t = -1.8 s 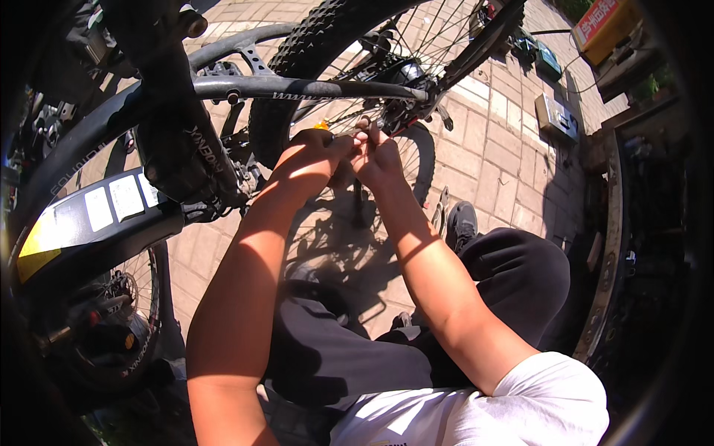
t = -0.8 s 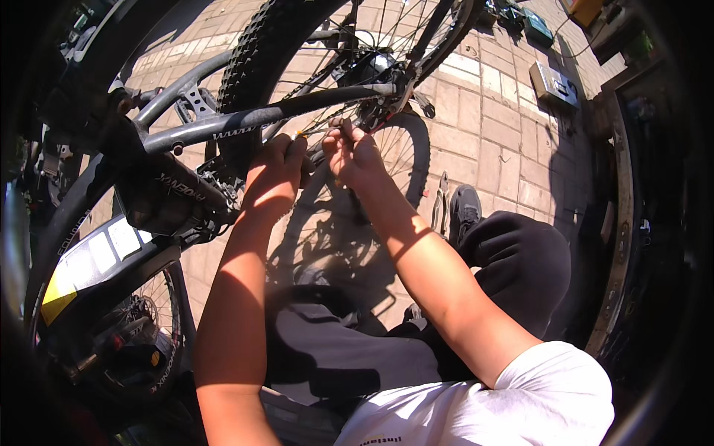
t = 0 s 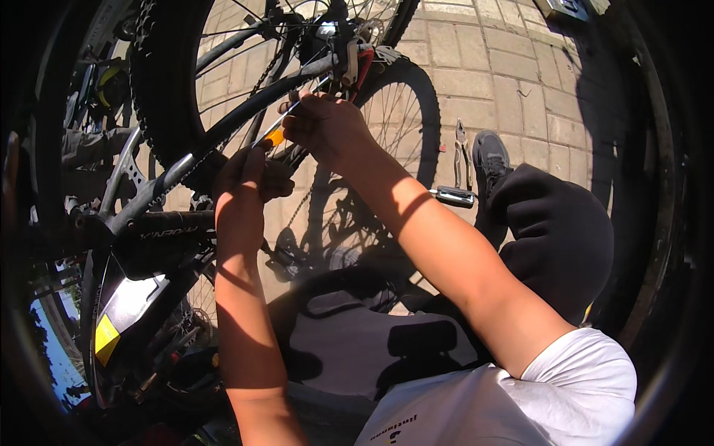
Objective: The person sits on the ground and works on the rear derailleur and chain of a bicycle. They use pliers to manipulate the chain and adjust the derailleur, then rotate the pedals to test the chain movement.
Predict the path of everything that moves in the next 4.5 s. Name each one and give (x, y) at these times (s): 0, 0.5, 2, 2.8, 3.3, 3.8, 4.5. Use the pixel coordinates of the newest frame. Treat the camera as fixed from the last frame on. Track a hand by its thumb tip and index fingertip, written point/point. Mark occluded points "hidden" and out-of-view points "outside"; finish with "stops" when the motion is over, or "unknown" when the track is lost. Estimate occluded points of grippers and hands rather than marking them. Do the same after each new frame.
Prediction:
thin black bicycle cable with silver end: (283, 116) (262, 110) (254, 119) (260, 104) (258, 104) (252, 106) (265, 102)
left hand: (257, 146)/(273, 142) (229, 152)/(243, 144) (222, 147)/(233, 142) (224, 134)/(241, 130) (232, 130)/(240, 135) (231, 135)/(220, 121) (229, 115)/(256, 122)
right hand: (309, 87)/(303, 94) (277, 90)/(270, 104) (282, 93)/(271, 106) (292, 79)/(281, 88) (289, 81)/(279, 88) (285, 82)/(276, 89) (290, 88)/(283, 96)

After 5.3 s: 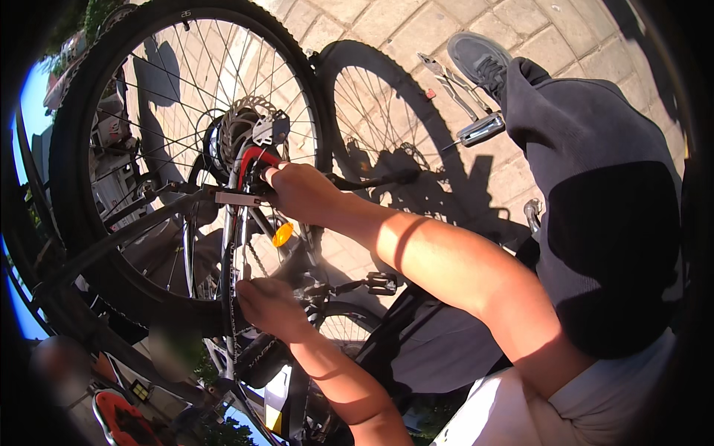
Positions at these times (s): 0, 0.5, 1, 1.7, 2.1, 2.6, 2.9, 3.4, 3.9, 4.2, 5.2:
thin black bicycle cable with silver end: (244, 248) (248, 249) (262, 209) (265, 206) (263, 200) (272, 189) (276, 190) (278, 218) (295, 192) (296, 167) (273, 140)
left hand: (239, 282)/(247, 269) (246, 280)/(250, 262) (247, 262)/(247, 247) (246, 267)/(247, 254) (239, 257)/(257, 253) (243, 249)/(262, 238) (245, 251)/(259, 248) (268, 292)/(272, 282) (311, 245)/(316, 233) (304, 194)/(312, 187) (260, 166)/(266, 173)
right hand: (269, 198)/(275, 185) (272, 195)/(279, 181) (276, 165)/(278, 159) (275, 159)/(287, 151) (275, 162)/(282, 152) (273, 121)/(268, 130) (264, 116)/(262, 129) (266, 109)/(265, 118) (277, 129)/(268, 134) (269, 125)/(270, 134) (256, 112)/(258, 131)

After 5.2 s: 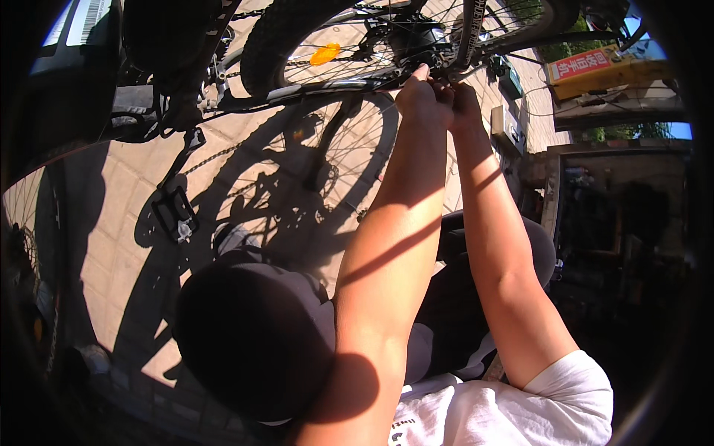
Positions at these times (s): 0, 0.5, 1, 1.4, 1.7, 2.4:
thin black bicycle cable with silver end: (440, 85) (443, 86) (422, 95) (430, 111) (430, 111) (395, 83)
left hand: (421, 64)/(425, 72) (428, 63)/(435, 72) (428, 99)/(428, 102) (433, 103)/(435, 110) (412, 92)/(405, 94) (378, 84)/(376, 78)
right hand: (446, 74)/(436, 70) (446, 74)/(439, 73) (440, 73)/(442, 77) (429, 119)/(420, 108) (427, 123)/(420, 121) (433, 69)/(438, 74)

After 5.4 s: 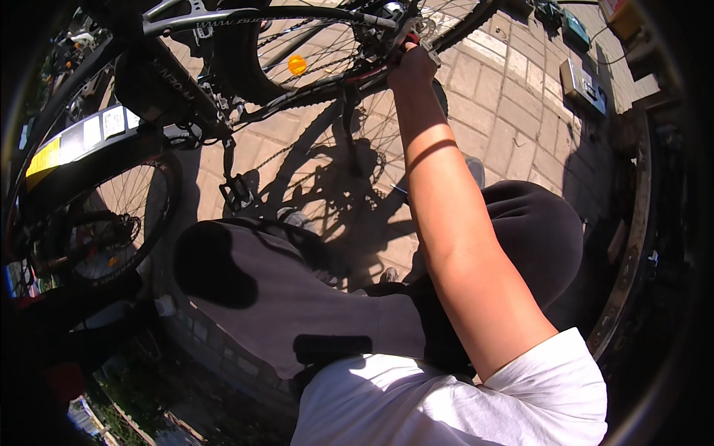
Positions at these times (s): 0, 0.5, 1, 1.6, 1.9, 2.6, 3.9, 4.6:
thin black bicycle cable with silver end: (390, 62) (401, 58) (402, 54) (420, 46) (422, 44) (427, 46) (433, 44) (443, 49)
right hand: (400, 42)/(404, 40) (408, 43)/(410, 40) (417, 34)/(417, 30) (424, 38)/(416, 34) (426, 34)/(411, 34) (431, 35)/(411, 36) (432, 32)/(424, 35) (442, 34)/(427, 35)

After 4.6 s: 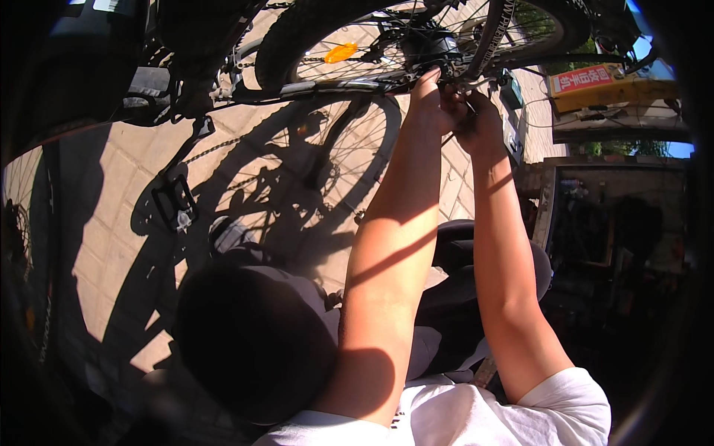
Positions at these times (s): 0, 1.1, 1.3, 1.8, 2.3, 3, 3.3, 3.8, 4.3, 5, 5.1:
thin black bicycle cable with silver end: (465, 107) (454, 93) (451, 89) (448, 89) (442, 95) (442, 93) (445, 91) (443, 91) (443, 91) (451, 88) (444, 83)
left hand: (433, 66)/(447, 79) (441, 82)/(446, 85) (443, 81)/(447, 83) (444, 83)/(446, 84) (442, 84)/(445, 86) (433, 76)/(447, 86) (433, 77)/(440, 89) (437, 79)/(443, 90) (438, 76)/(444, 87) (419, 76)/(431, 81) (417, 72)/(430, 76)
right hand: (466, 91)/(454, 86) (458, 90)/(455, 84) (456, 87)/(453, 83) (454, 86)/(452, 84) (452, 85)/(450, 83) (451, 86)/(444, 88) (453, 84)/(447, 87) (454, 83)/(450, 87) (453, 84)/(449, 89) (445, 82)/(442, 83) (442, 80)/(437, 81)

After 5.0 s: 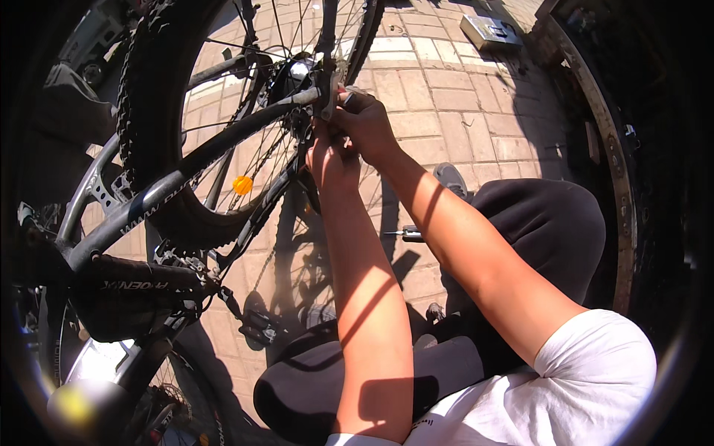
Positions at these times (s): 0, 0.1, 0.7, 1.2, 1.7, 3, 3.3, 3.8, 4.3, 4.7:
thin black bicycle cable with silver end: (344, 100) (335, 104) (297, 122) (297, 121) (304, 117) (297, 117) (324, 85) (332, 21) (325, 20) (313, 24)
left hand: (313, 122)/(328, 110) (307, 124)/(322, 110) (280, 143)/(299, 135) (277, 145)/(291, 134) (286, 140)/(297, 127) (275, 148)/(291, 141) (285, 140)/(307, 129) (287, 133)/(303, 134) (288, 134)/(303, 134) (294, 137)/(309, 131)
right hand: (328, 110)/(328, 112) (324, 112)/(323, 115) (310, 128)/(308, 119) (314, 128)/(309, 116) (316, 127)/(310, 120) (318, 123)/(314, 114) (361, 82)/(359, 74) (394, 31)/(375, 27) (387, 28)/(370, 26) (371, 35)/(374, 27)

